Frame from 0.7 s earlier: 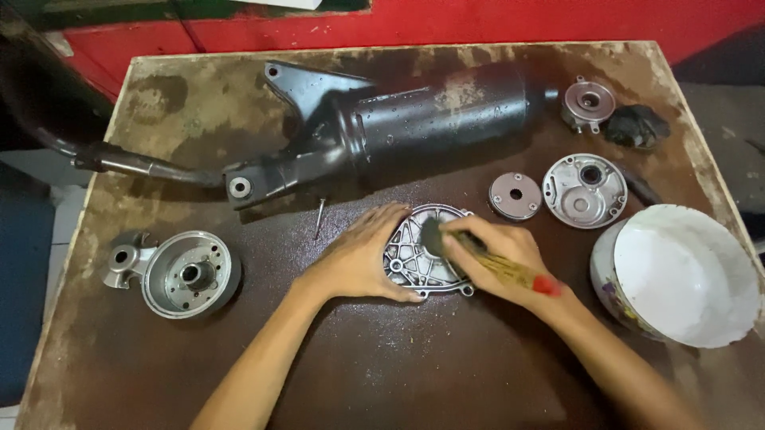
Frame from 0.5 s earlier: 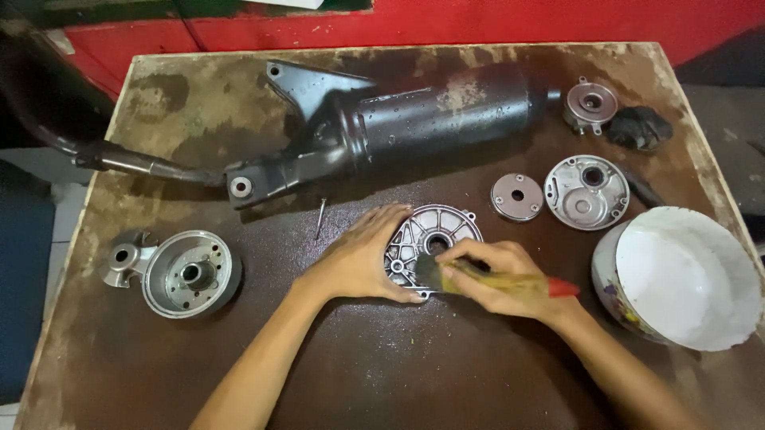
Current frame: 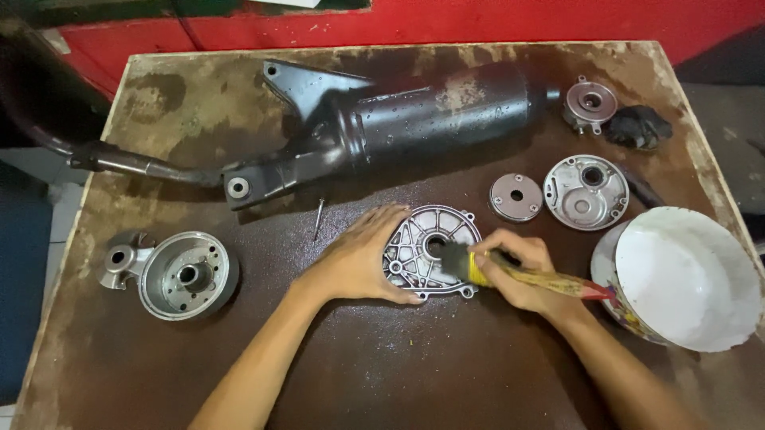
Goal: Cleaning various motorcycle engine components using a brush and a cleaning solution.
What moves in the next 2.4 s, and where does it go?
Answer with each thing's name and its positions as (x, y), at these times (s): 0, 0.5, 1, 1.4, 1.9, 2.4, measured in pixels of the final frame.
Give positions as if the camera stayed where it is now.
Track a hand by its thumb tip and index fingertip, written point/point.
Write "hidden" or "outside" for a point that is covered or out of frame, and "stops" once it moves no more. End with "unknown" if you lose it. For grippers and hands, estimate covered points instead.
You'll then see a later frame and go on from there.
paintbrush with red-tipped yellow handle: (521, 276) (533, 263) (541, 259) (532, 273) (531, 266) (533, 259)
right hand: (480, 255)/(477, 250) (488, 245)/(486, 242) (496, 244)/(492, 243) (490, 247)/(488, 244) stops

